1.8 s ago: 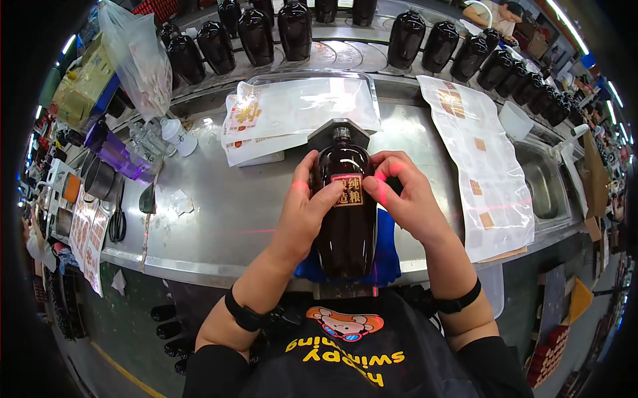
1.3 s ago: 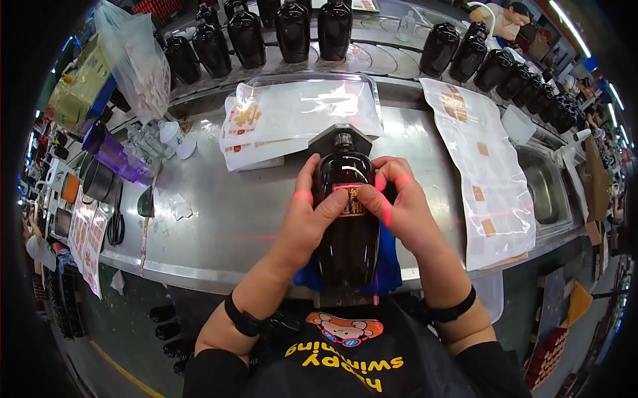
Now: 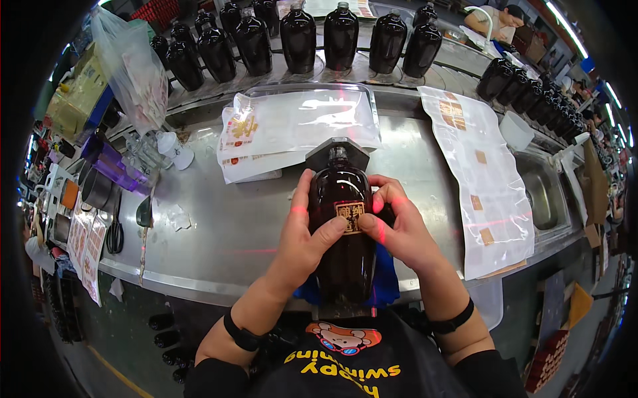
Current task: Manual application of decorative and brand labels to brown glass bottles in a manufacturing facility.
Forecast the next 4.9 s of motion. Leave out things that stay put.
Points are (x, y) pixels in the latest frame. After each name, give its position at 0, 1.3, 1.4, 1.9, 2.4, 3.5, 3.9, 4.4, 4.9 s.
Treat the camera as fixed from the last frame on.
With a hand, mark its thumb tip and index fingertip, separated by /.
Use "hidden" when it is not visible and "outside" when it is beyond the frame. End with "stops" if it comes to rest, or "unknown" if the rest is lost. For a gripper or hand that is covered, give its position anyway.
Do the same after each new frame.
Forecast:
left hand: (342, 218)/(311, 174) (343, 220)/(311, 176) (343, 218)/(313, 175) (336, 213)/(314, 175) (320, 202)/(315, 172) (333, 199)/(324, 173) (338, 209)/(316, 174) stops
right hand: (362, 215)/(375, 211) (349, 222)/(376, 210) (349, 220)/(376, 208) (349, 219)/(376, 208) (350, 218)/(375, 206) (354, 210)/(374, 206) (350, 217)/(376, 206) stops

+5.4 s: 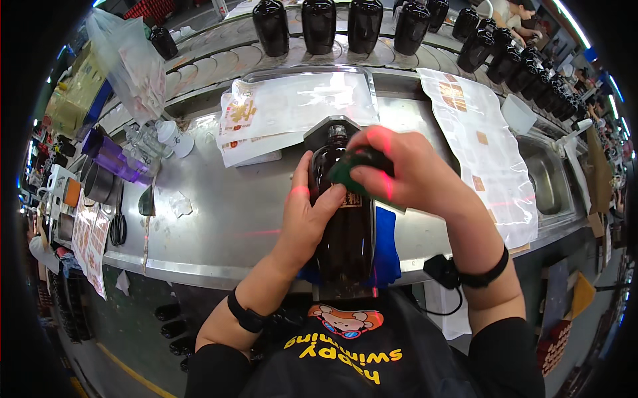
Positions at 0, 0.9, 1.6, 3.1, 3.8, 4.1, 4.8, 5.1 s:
brown glass bottle with small gold label: (343, 209) (344, 210) (341, 208) (328, 219) (190, 352) (211, 345) hidden hidden
brown glass bottle: hidden hidden hidden hidden hidden hidden (417, 52) (469, 43)
green plastic squeegee: (357, 173) (332, 150) (372, 229) (375, 215) (328, 251) (341, 214) hidden hidden
left hand: (338, 185)/(317, 155) (307, 185)/(313, 154) (328, 173)/(323, 148) (311, 129)/(312, 131) (155, 351)/(149, 345) (203, 334)/(198, 336) (247, 340)/(238, 342) (220, 338)/(211, 337)
right hand: (363, 161)/(355, 137) (345, 176)/(345, 159) (382, 243)/(375, 227) (379, 229)/(361, 214) (340, 235)/(297, 232) (345, 199)/(314, 184) (416, 16)/(400, 7) (476, 12)/outside

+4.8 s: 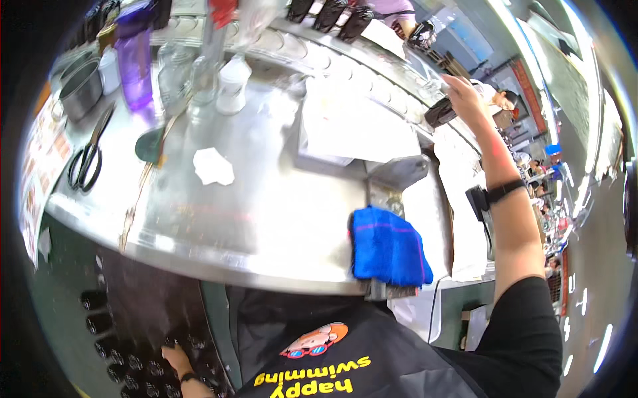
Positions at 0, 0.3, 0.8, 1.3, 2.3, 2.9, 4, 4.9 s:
brown glass bottle: (442, 112) (463, 115) (455, 119) (488, 141) (385, 209) (404, 211) stops
large gold character decal: (323, 88) (323, 88) (323, 88) (323, 88) (323, 88) (323, 88) hidden (457, 190)
left hand: (176, 339)/(165, 339) (152, 332)/(140, 330) (122, 309)/(109, 304) (332, 195)/(323, 133) (401, 174)/(386, 175) (301, 113)/(275, 82) (335, 73)/(331, 69) (393, 234)/(407, 203)
right hand: (456, 90)/(449, 78) (481, 96)/(481, 83) (471, 107)/(477, 108) (507, 125)/(509, 127) (410, 179)/(397, 164) (436, 177)/(431, 165) (446, 175)/(449, 155) (469, 183)/(467, 185)

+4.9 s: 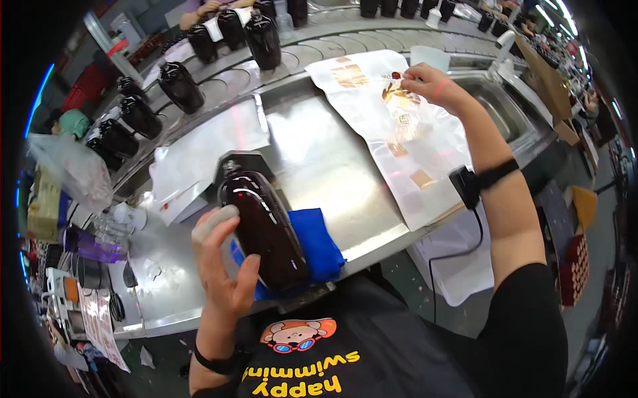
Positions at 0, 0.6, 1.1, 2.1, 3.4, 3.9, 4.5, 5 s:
brown glass bottle: (263, 227) (273, 228) (273, 216) (277, 218) (271, 221) (274, 223) (271, 221) (270, 218)
green plastic squeegee: hidden hidden hidden (293, 150) hidden (335, 249) (324, 217) (310, 197)
large gold character decal: (402, 101) (394, 111) (349, 153) (292, 189) (284, 208) (281, 205) (282, 211) (284, 216)
left hand: (259, 260)/(243, 229) (308, 284)/(236, 236) (305, 274)/(242, 230) (292, 276)/(242, 222) (271, 252)/(258, 210) (281, 260)/(260, 210) (274, 252)/(251, 203) (283, 237)/(258, 196)
right hand: (401, 86)/(406, 87) (397, 100)/(405, 97) (341, 152)/(355, 145) (272, 170)/(280, 164) (292, 170)/(282, 158) (331, 281)/(303, 259) (317, 259)/(296, 224) unknown

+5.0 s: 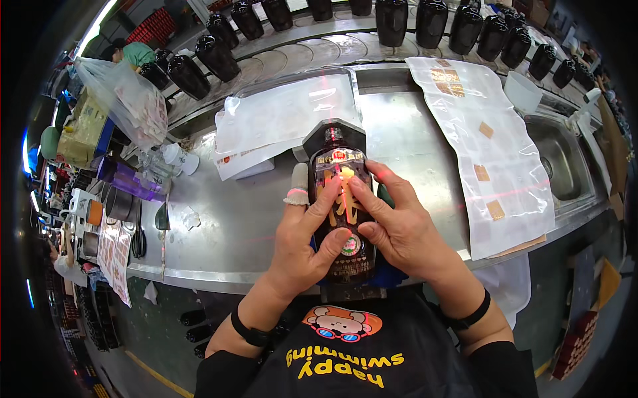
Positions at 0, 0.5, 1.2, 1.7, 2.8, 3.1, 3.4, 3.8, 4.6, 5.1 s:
green plastic squeegee: (392, 199) (383, 174) (380, 179) (381, 182) (382, 189) (382, 191) (382, 189) (381, 190) hidden hidden
left hand: (352, 233)/(337, 180) (345, 209)/(329, 161) (343, 217)/(331, 170) (344, 221)/(326, 172) (327, 208)/(311, 163) (338, 215)/(333, 177) (338, 216)/(331, 177) (339, 215)/(331, 176) (341, 273)/(312, 181) (338, 268)/(312, 183)

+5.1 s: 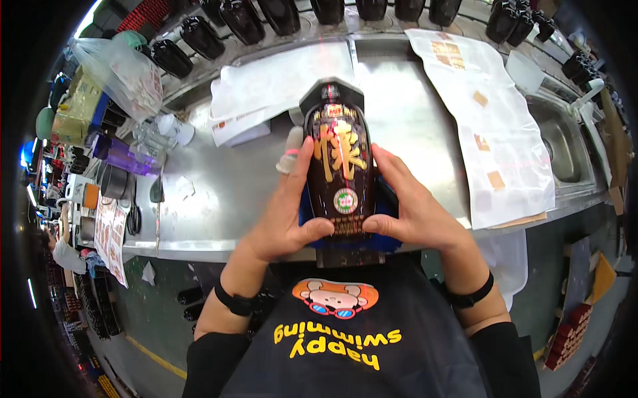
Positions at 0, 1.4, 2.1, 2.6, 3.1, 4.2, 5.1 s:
green plastic squeegee: hidden (377, 138) (382, 135) (407, 143) (403, 157) (406, 177) (400, 136)
left hand: (334, 226)/(307, 139) (321, 134)/(315, 117) (322, 125)/(317, 113) (332, 148)/(334, 113) (346, 211)/(347, 157) (295, 171)/(294, 140) (313, 107)/(319, 101)
right hand: (362, 225)/(377, 144) (348, 174)/(341, 130) (353, 172)/(349, 130) (398, 149)/(401, 116) (406, 147)/(410, 133) (411, 159)/(407, 157) (386, 116)/(379, 118)

